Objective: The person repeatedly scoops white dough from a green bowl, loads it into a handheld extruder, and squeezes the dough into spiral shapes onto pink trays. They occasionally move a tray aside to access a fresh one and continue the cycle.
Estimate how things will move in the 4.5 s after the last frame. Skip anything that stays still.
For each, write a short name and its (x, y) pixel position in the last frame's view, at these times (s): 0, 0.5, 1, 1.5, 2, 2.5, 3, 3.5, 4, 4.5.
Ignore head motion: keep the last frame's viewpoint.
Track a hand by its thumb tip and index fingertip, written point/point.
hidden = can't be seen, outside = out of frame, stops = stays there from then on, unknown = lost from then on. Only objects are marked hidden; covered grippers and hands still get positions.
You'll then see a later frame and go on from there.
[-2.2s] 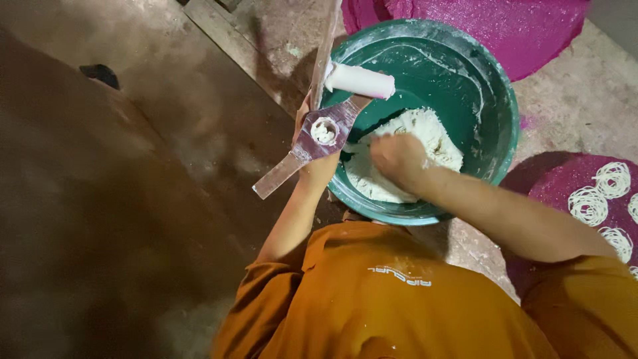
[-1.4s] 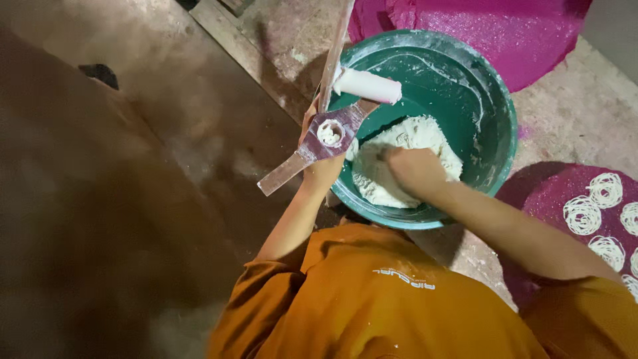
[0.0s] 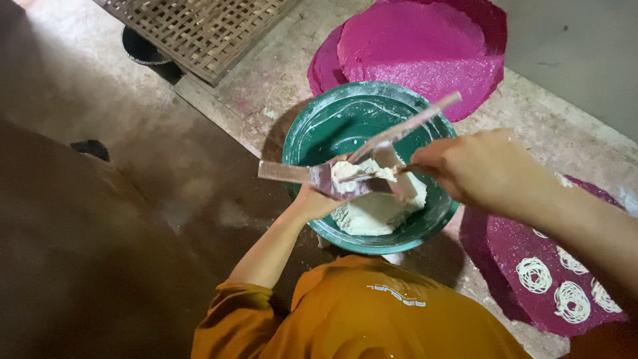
wooden hand-press dough extruder: (344, 175) (319, 154) (331, 139) (316, 126) (551, 319) (595, 313) (580, 282) (548, 253) (550, 250) (553, 237)
flat dough spatula: (384, 173) (366, 152) (362, 138) (343, 207) (344, 225) stops
left hand: (358, 194)/(354, 161) (338, 164)/(329, 141) (344, 153)/(331, 131) (327, 158)/(330, 148) (500, 316)/(500, 284) (534, 319)/(546, 299) (524, 192)/(568, 183) (479, 174)/(497, 185) (485, 174)/(503, 183) (488, 182)/(505, 200)
right hand: (427, 174)/(412, 170) (410, 179)/(397, 159) (389, 173)/(382, 154) (378, 207)/(374, 177) outside outside outside/(581, 319) (588, 288)/(568, 321) (584, 285)/(572, 317) (593, 273)/(568, 284)

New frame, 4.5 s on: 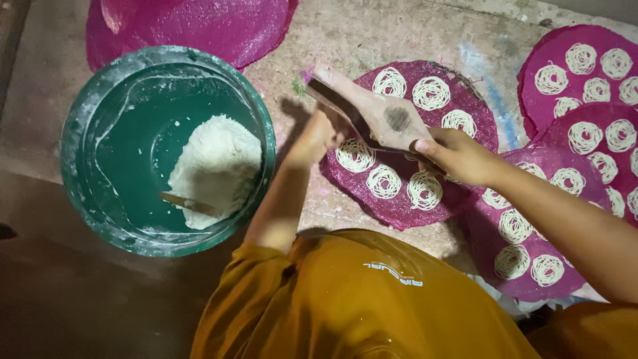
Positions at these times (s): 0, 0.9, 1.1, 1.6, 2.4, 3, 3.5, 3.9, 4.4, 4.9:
wooden hand-press dough extruder: (384, 120) (463, 130) (492, 151) (539, 166) outside outside (634, 237) (502, 173) (402, 160) (400, 151)
round bright pink mesh tray: (194, 20) (194, 20) (194, 20) (194, 20) (198, 0) (459, 59) (426, 141) (432, 145) stops
left hand: (324, 88)/(352, 97) (335, 151)/(350, 126) (334, 153)/(342, 132) (298, 75)/(301, 51) (245, 19)/(242, 8) (401, 113)/(424, 106) (367, 191)/(393, 188) (394, 190)/(401, 146) (316, 99)/(346, 107) (318, 92)/(345, 105)
right hand: (417, 141)/(415, 157) (487, 185)/(439, 165) (516, 209)/(468, 179) (560, 229)/(503, 184) outside/(609, 296) outside/(618, 253) (622, 304)/(586, 241) (531, 230)/(495, 196) (438, 178)/(442, 208) (432, 175)/(435, 181)

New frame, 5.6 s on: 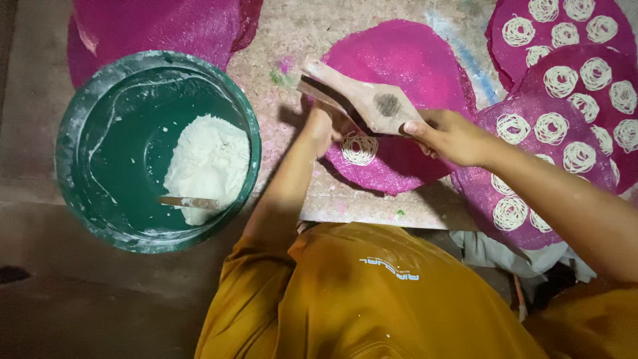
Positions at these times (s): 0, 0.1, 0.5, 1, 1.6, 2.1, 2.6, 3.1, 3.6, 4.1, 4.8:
wooden hand-press dough extruder: (371, 106) (370, 106) (389, 83) (351, 86) (341, 82) (350, 66) (375, 39) (266, 155) (220, 204) (163, 135) (117, 136)
left hand: (324, 85)/(345, 100) (330, 98)/(348, 115) (334, 157)/(338, 121) (256, 47)/(287, 58) (247, 46)/(278, 59) (285, 41)/(314, 39) (323, 103)/(310, 70) (328, 167)/(347, 132) (195, 201)/(197, 182) (195, 156)/(205, 149) (137, 138)/(86, 119)
right hand: (405, 126)/(418, 143) (403, 125)/(416, 141) (420, 106)/(424, 127) (385, 95)/(397, 114) (370, 91)/(390, 114) (383, 76)/(396, 93) (403, 59)/(408, 80) (351, 170)/(360, 79) (304, 205)/(295, 191) (180, 78)/(138, 64) (128, 139)/(77, 135)

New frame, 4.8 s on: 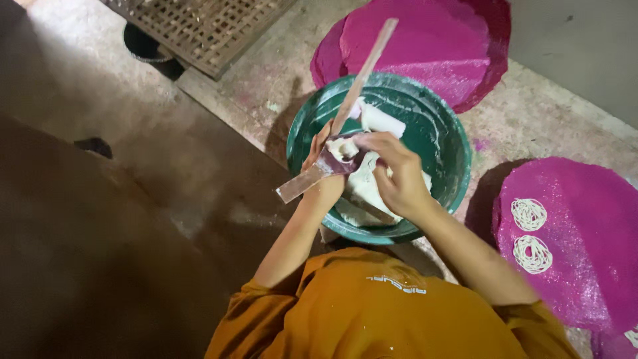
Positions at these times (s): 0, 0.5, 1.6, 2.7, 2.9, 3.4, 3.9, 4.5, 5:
wooden hand-press dough extruder: (342, 145) (311, 153) (357, 164) (344, 133) (337, 132) (360, 171) (357, 158) (460, 200) (504, 291)
flat dough spatula: (371, 209) (347, 189) (401, 181) (371, 132) (363, 164) (374, 180) (371, 168) (348, 206) (348, 206)
left hand: (351, 154)/(336, 122) (332, 154)/(306, 133) (364, 172)/(354, 137) (349, 150)/(341, 123) (347, 145)/(336, 109) (371, 185)/(373, 150) (363, 169)/(360, 137) (426, 232)/(441, 214) (480, 303)/(496, 286)
right hand: (377, 163)/(355, 141) (369, 199)/(370, 192) (438, 190)/(428, 186) (401, 174)/(394, 153) (390, 193)/(381, 169) (399, 196)/(399, 193) (396, 181)/(396, 179) (563, 190)/(489, 133) (554, 342)/(576, 326)

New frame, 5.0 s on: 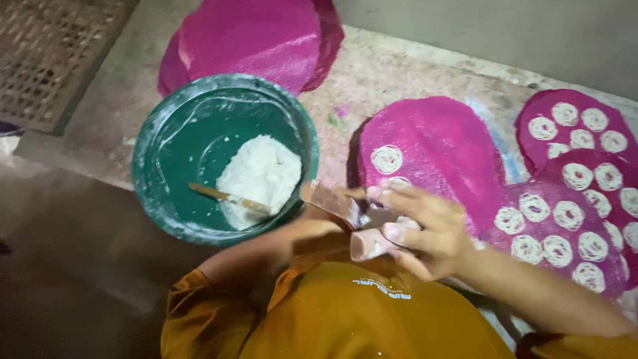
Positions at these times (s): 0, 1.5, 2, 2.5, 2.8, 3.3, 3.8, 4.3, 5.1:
wooden hand-press dough extruder: (364, 219) (536, 206) (517, 197) (524, 190) (443, 186) (430, 174) (424, 165) (431, 159) (437, 159)
round bright pink mesh tray: (431, 165) (435, 170) (435, 168) (444, 165) stops
left hand: (363, 239)/(373, 218) (384, 215)/(380, 198) (407, 199)/(415, 175) (425, 205)/(424, 176) (393, 125)/(428, 117) (373, 118)/(381, 118) (363, 109)/(375, 113) (373, 100)/(394, 103) (376, 137)/(391, 122)
right hand: (393, 244)/(392, 224) (517, 263)/(508, 227) (523, 251)/(501, 213) (532, 250)/(508, 210) (493, 229)/(448, 245) (465, 197)/(459, 224) (450, 188)/(450, 204) (460, 180)/(453, 189) (472, 181)/(458, 209)

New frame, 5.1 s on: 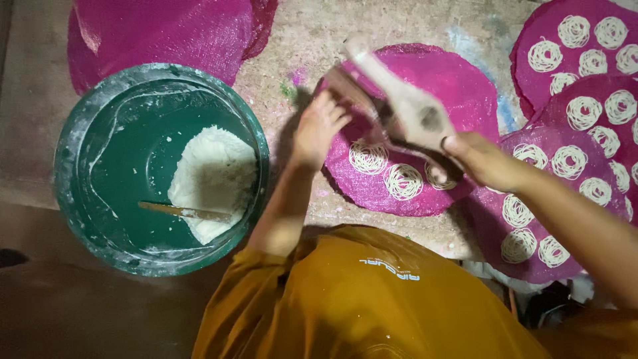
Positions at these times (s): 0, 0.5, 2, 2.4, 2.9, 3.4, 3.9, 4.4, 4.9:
wooden hand-press dough extruder: (407, 115) (359, 91) (390, 48) (389, 71) (384, 51) (389, 44) (392, 35) (423, 23) (418, 49)
left hand: (324, 106)/(344, 80) (269, 41)/(290, 49) (327, 124)/(328, 97) (292, 7)/(322, 14) (294, 3)/(320, 20) outside/(325, 11) (337, 16)/(369, 45) (333, 18)/(345, 19) outside/(366, 5)
right hand: (447, 139)/(436, 168) (392, 106)/(400, 125) (427, 64)/(423, 96) (425, 72)/(425, 117) (416, 58)/(427, 81) (421, 52)/(431, 76) (427, 46)/(434, 77) (458, 44)/(453, 81) (452, 57)/(455, 72)

